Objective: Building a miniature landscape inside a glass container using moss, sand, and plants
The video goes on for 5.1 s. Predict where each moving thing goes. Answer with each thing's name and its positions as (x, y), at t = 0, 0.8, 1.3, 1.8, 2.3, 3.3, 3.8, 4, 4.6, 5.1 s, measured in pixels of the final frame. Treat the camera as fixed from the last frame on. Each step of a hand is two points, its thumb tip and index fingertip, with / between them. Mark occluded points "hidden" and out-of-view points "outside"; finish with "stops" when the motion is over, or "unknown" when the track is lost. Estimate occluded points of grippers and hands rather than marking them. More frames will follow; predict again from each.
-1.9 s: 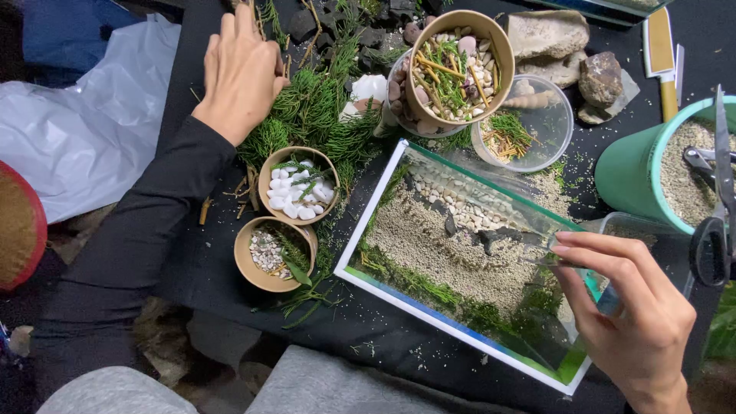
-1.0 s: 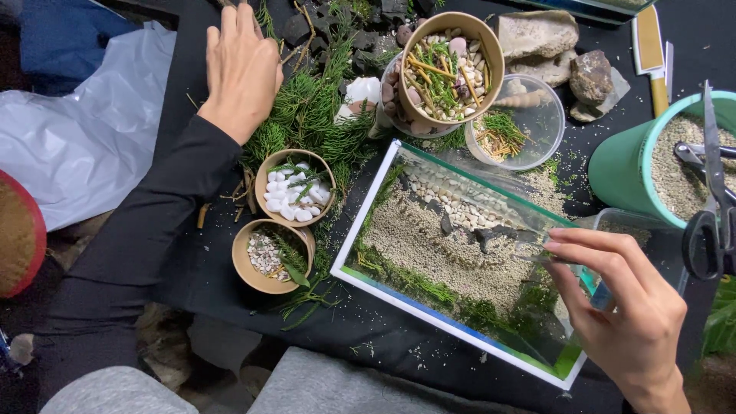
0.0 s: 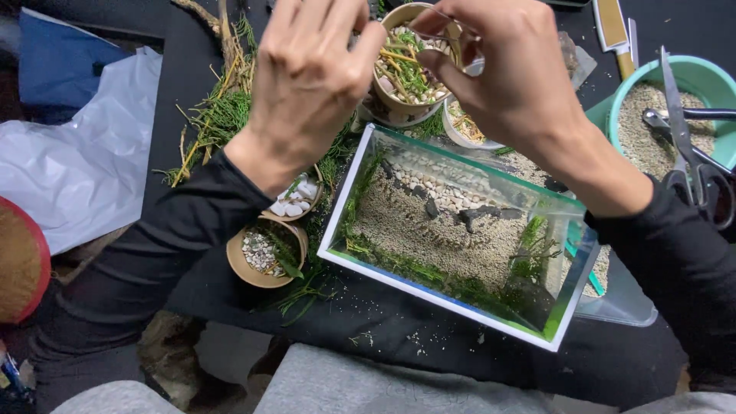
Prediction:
rectangular glass tank with sand and moss: (453, 233) (453, 233) (453, 233) (453, 233) (453, 233) (448, 236) (454, 234) (453, 233) (429, 238) (433, 251)
curved metal tweezers: (455, 44) (529, 75) (550, 149) (547, 170) (538, 169) (530, 248) (527, 288) (553, 270) (485, 313) (432, 346)
short tan twig: hidden (459, 115) (471, 130) (476, 142) (475, 145) (479, 320) (501, 284) (541, 268) (560, 251) (407, 362)
left hand: (362, 14)/(354, 44) (476, 118)/(435, 117) (457, 129)/(436, 125) (463, 133)/(441, 130) (463, 135)/(442, 134) (452, 174)/(407, 149) (440, 169)/(386, 161) (423, 176)/(372, 173) (400, 213)/(335, 200) (535, 192)/(524, 155)
right hand: (421, 56)/(421, 30) (460, 115)/(468, 110) (547, 168)/(529, 123) (533, 181)/(525, 152) (528, 173)/(515, 147) (542, 345)/(531, 316) (533, 274)/(552, 280) (557, 263)/(571, 267) (561, 237)/(582, 242) (448, 326)/(460, 323)

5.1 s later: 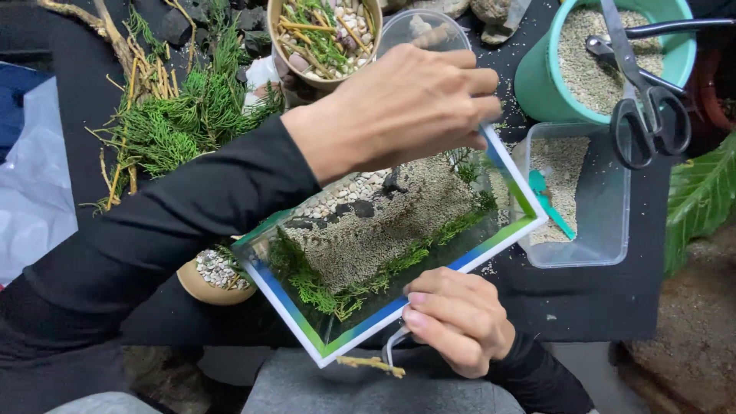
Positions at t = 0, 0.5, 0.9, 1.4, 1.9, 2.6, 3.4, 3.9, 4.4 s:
rectangular glass tank with sand and moss: (389, 236) (389, 237) (383, 238) (402, 229) stops
curved metal tweezers: (394, 342) (415, 350) (440, 324) (494, 238) (434, 187) hidden hidden hidden hidden
short tan twig: (370, 365) (394, 380) (428, 353) (485, 257) (363, 183) hidden hidden hidden hidden
left hand: (480, 153)/(461, 116) (481, 137)/(455, 117) (441, 129)/(408, 106) (377, 114)/(330, 107) (360, 123)/(327, 101) (343, 161)/(343, 161) (369, 193)/(344, 197) (371, 191)/(345, 199) (358, 193)/(338, 192)
right hand: (410, 316)/(418, 313) (416, 322)/(426, 317) (431, 305)/(442, 296) (485, 253)/(483, 221) (436, 191)/(418, 171) (420, 157)/(424, 165) (411, 162)/(422, 175) (410, 162)/(422, 176) (417, 159)/(412, 171)

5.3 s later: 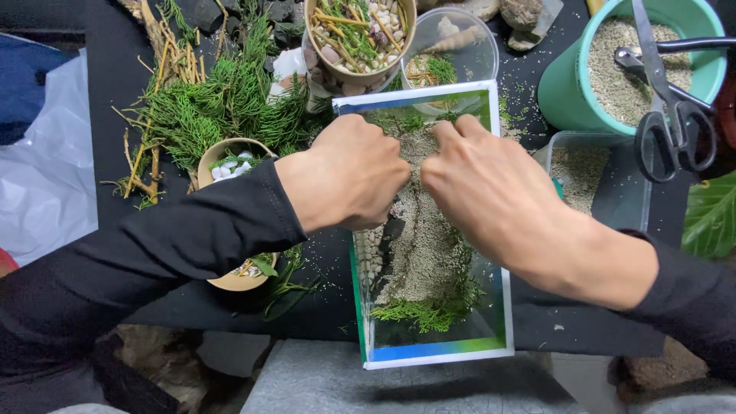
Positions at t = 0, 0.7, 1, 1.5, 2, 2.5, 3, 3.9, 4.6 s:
left hand: (391, 187)/(360, 190) (388, 187)/(374, 189) (389, 189)/(368, 191) (393, 195)/(378, 182) (392, 183)/(362, 190) (388, 188)/(369, 175) (384, 189)/(364, 175) (395, 169)/(356, 175) (307, 94)/(309, 53)
right hand: (465, 173)/(458, 180) (430, 159)/(435, 160) (431, 157)/(437, 163) (429, 156)/(439, 164) (443, 161)/(444, 161) (442, 155)/(441, 166) (445, 155)/(442, 165) (527, 149)/(504, 122) (549, 39)/(522, 3)

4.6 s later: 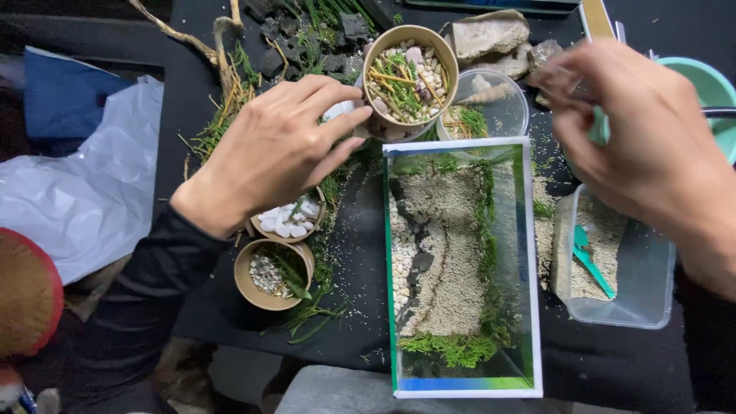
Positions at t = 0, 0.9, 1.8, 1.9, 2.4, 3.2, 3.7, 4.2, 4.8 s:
curved metal tweezers: hidden hidden (429, 39) (430, 37) (455, 44) (562, 241) (561, 246) stops
left hand: (360, 140)/(365, 107) (353, 128)/(370, 97) (342, 139)/(370, 97) (343, 137)/(371, 98) (282, 137)/(300, 102) (209, 172)/(246, 135) (230, 145)/(251, 134) (243, 116)/(231, 116) (255, 135)/(234, 128)
right hand: (575, 107)/(551, 77) (437, 57)/(435, 38) (429, 55)/(425, 51) (427, 56)/(428, 45) (433, 59)/(430, 54) (531, 226)/(533, 206) (536, 232)/(534, 216) stops

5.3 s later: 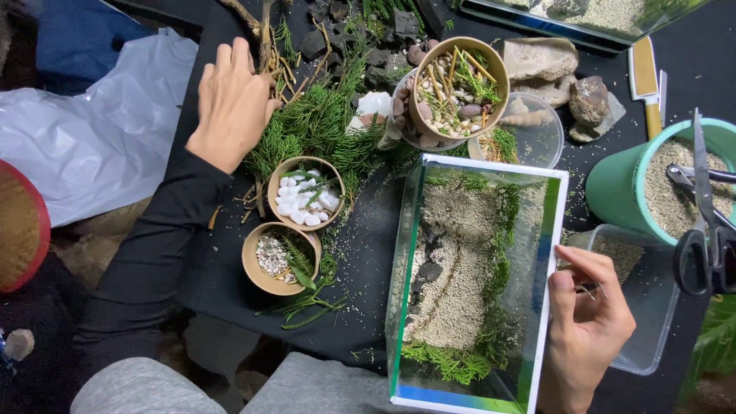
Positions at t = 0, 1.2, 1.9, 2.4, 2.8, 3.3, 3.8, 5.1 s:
curved metal tweezers: (582, 287) (584, 288) (581, 287) (586, 293) (585, 256) (582, 195) (578, 111) (680, 213)
thin brown twig: hidden hidden hidden hidden hidden hidden (483, 118) (531, 156)
left hand: (278, 106)/(259, 91) (247, 86)/(251, 81) (281, 60)/(280, 63) (296, 40)/(291, 52) (359, 47)/(357, 55) (437, 136)/(447, 124) (473, 139)/(473, 112) (490, 139)/(491, 144)
right hand: (562, 266)/(559, 252) (562, 266)/(557, 253) (561, 269)/(555, 253) (557, 273)/(567, 251) (527, 167)/(550, 113) (454, 69)/(447, 70) (489, 110)/(495, 115) outside

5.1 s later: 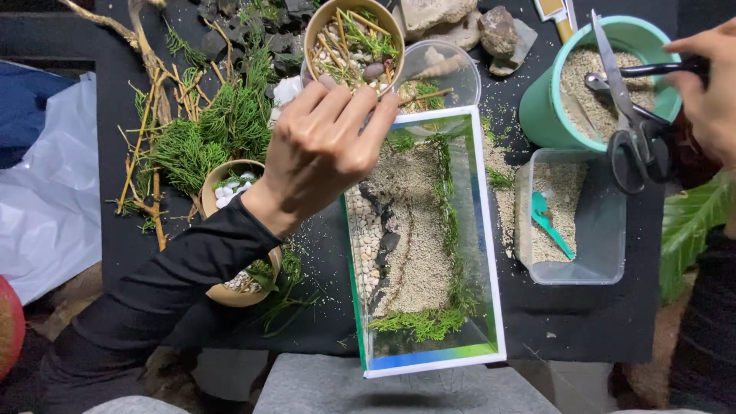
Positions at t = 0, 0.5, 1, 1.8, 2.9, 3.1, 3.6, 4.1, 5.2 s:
thin brown twig: (425, 95) (419, 97) (419, 90) (418, 71) (419, 87) (419, 87) hidden hidden hidden
black-handled cutting pliers: (630, 86) hidden hidden (478, 98) (462, 101) (460, 101) (463, 94) (457, 89) (445, 86)
left hand: (382, 89)/(384, 93) (375, 91)/(381, 97) (376, 92)/(382, 90) (384, 82)/(384, 76) (380, 82)/(380, 79) (381, 82)/(380, 77) (408, 85)/(421, 75) (402, 87)/(424, 79) (384, 83)/(423, 68)

